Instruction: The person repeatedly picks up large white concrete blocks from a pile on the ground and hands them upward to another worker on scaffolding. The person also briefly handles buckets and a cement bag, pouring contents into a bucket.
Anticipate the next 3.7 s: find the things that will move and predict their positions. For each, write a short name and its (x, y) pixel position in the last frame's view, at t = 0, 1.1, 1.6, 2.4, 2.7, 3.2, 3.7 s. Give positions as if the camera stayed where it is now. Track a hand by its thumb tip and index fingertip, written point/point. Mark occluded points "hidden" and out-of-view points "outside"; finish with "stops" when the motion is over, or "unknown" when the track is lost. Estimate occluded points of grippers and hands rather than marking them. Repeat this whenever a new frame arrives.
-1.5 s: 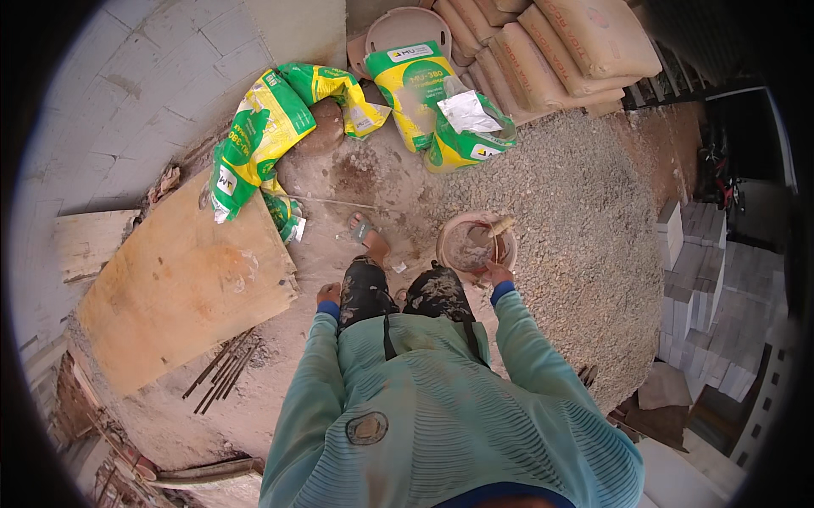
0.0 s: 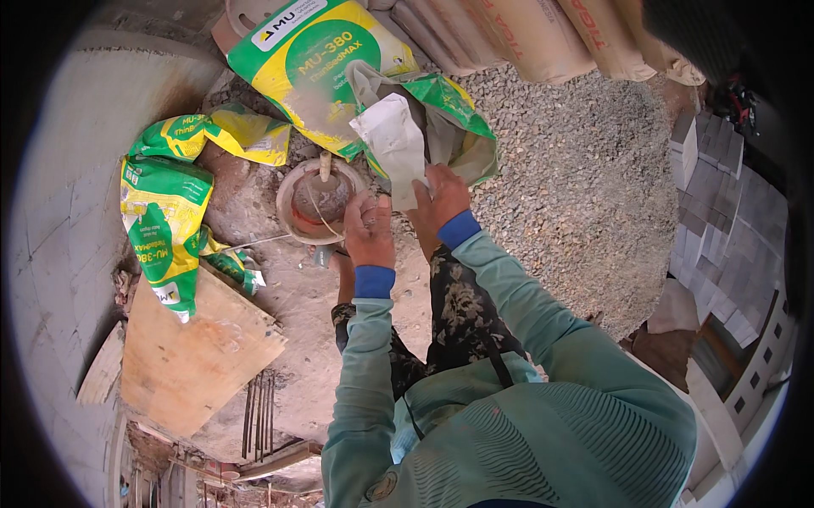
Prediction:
left hand: (385, 202)/(365, 194) (450, 154)/(453, 139) (402, 184)/(395, 186) (381, 193)/(380, 193) (375, 217)/(373, 218) (372, 141)/(343, 137) (362, 156)/(352, 158)
right hand: (418, 186)/(426, 170) (480, 200)/(473, 191) (469, 100)/(464, 92) (506, 148)/(505, 149) (509, 152)/(502, 148) (392, 89)/(382, 70) (409, 75)/(412, 67)

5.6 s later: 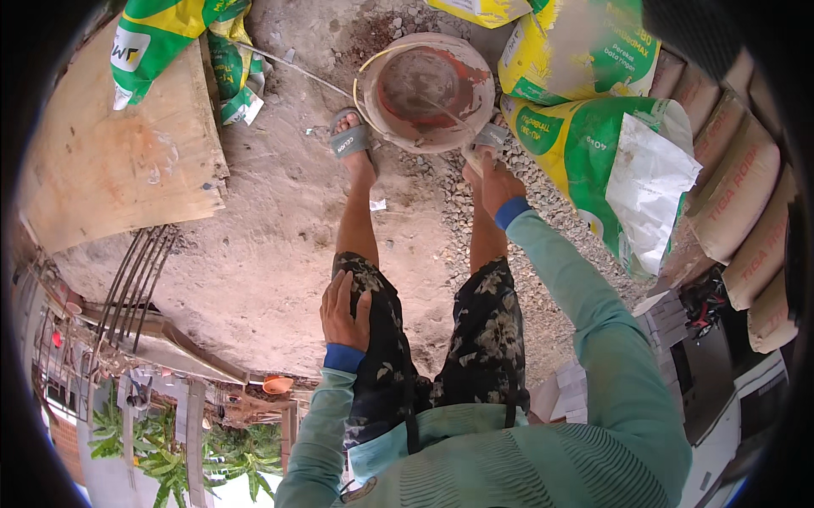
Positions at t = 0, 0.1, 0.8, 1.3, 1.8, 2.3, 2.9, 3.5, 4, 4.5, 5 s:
wooden-handled trowel: (448, 124) (452, 130) (638, 273) (721, 264) (661, 193) (608, 148) (621, 158) (649, 186) (669, 214) (469, 98) (454, 83)
open green and yellow mortar bag with white liner: (610, 171) (610, 171) (610, 171) (609, 155) (609, 158) (619, 166) (603, 162) (610, 158) (600, 152) (587, 153) (575, 146)
left hand: (364, 291)/(347, 271) (366, 289)/(348, 270) (525, 212)/(523, 183) (631, 244)/(621, 192) (611, 228)/(602, 208) (608, 227)/(617, 202) (586, 240)/(597, 200) (578, 244)/(590, 198) (539, 224)/(543, 186) (547, 228)/(546, 195) (553, 230)/(549, 197)
right hand: (482, 175)/(488, 156) (482, 177)/(489, 159) (622, 342)/(614, 318) (675, 297)/(688, 274) (609, 180)/(610, 177) (582, 179)/(586, 175) (594, 179)/(596, 171) (639, 222)/(641, 212) (682, 272)/(688, 270) (525, 108)/(527, 89) (495, 92)/(499, 74)

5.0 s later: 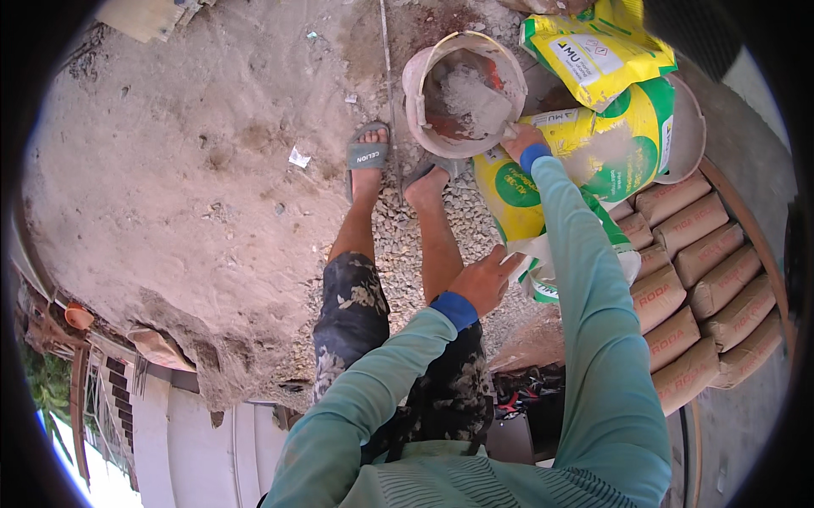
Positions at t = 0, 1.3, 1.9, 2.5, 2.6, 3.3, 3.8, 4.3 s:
wooden-handled trowel: (481, 108) hidden (545, 269) (564, 259) (565, 264) (630, 296) (498, 114) (476, 97)
open green and yellow mortar bag with white liner: (541, 222) (581, 254) (575, 249) (579, 255) (586, 262) (569, 255) (545, 235) (529, 221)
left hand: (502, 281)/(519, 251) (523, 265)/(530, 239) (519, 262)/(524, 235) (519, 263)/(527, 232) (525, 273)/(535, 244) (509, 269)/(520, 244) (510, 270)/(517, 250) (511, 276)/(519, 255)
right hand: (502, 140)/(512, 130) (590, 280)/(595, 274) (547, 263)/(555, 253) (566, 274)/(572, 268) (571, 279)/(575, 272) (635, 342)/(637, 333) (521, 140)/(534, 130) (497, 126)/(511, 114)

